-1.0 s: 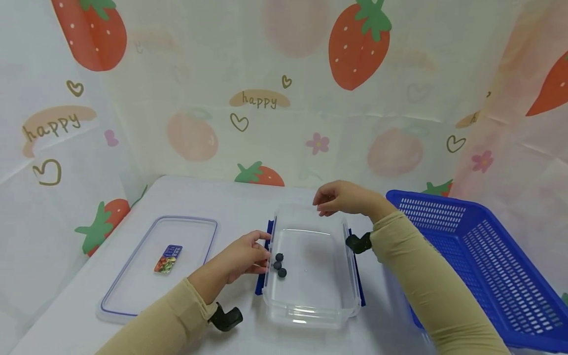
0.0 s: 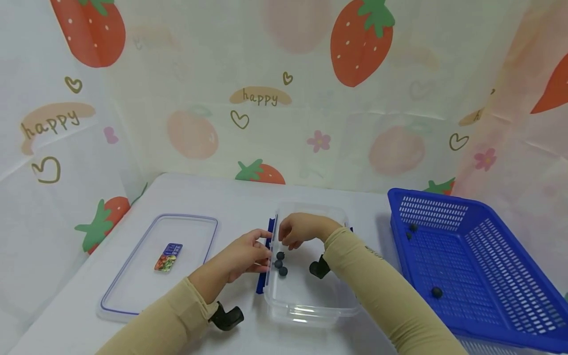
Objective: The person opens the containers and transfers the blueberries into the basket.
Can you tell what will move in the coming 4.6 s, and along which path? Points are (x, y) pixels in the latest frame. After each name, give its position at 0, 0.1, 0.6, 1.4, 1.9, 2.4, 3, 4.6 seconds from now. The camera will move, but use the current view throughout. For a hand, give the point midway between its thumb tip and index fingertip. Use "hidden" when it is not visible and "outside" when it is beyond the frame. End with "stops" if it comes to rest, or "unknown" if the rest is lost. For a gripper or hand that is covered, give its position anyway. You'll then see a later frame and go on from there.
dark blueberry: (280, 255) (280, 255) (280, 255) (280, 243) (286, 226) (317, 210) (394, 201) hidden
right hand: (279, 239) (279, 241) (279, 249) (278, 238) (283, 225) (314, 210) (383, 203) (399, 207)

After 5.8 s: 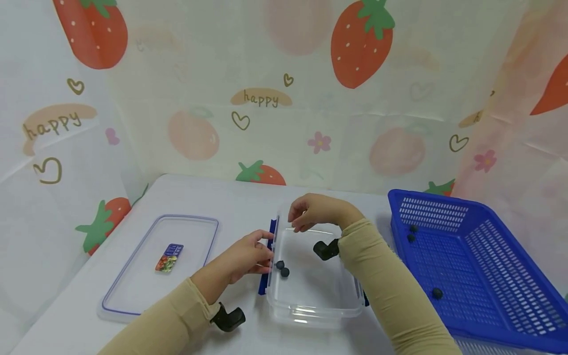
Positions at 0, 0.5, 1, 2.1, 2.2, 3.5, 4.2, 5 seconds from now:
dark blueberry: (280, 264) (280, 264) (280, 264) (280, 262) (280, 260) (333, 205) (414, 211) hidden
right hand: (288, 222) (281, 238) (284, 250) (279, 254) (280, 252) (328, 205) (402, 209) (406, 214)

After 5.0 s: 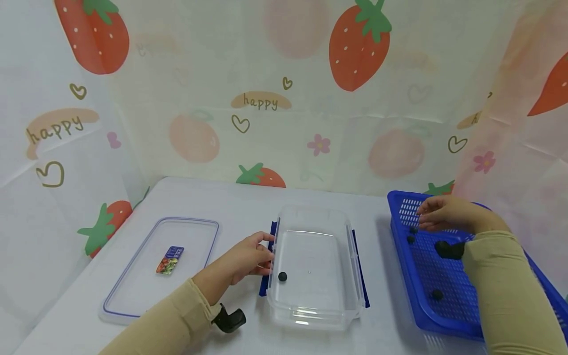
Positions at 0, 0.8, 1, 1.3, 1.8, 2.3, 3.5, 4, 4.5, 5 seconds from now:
dark blueberry: (283, 276) (283, 276) (283, 276) (283, 276) (283, 276) (283, 276) (282, 267) (287, 249) (322, 214) (387, 201)
right hand: (405, 215) (329, 210) (311, 220) (291, 236) (282, 255) (281, 265) (280, 260) (286, 245) (319, 214) (376, 204)

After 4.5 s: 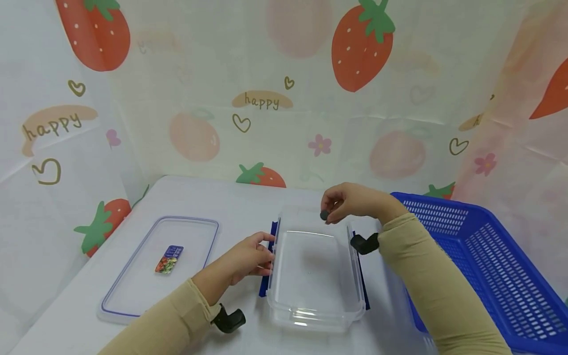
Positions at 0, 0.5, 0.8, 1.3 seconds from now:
dark blueberry: (324, 215) (389, 202) (410, 210) (416, 221)
right hand: (321, 215) (378, 205) (398, 210) (404, 220)

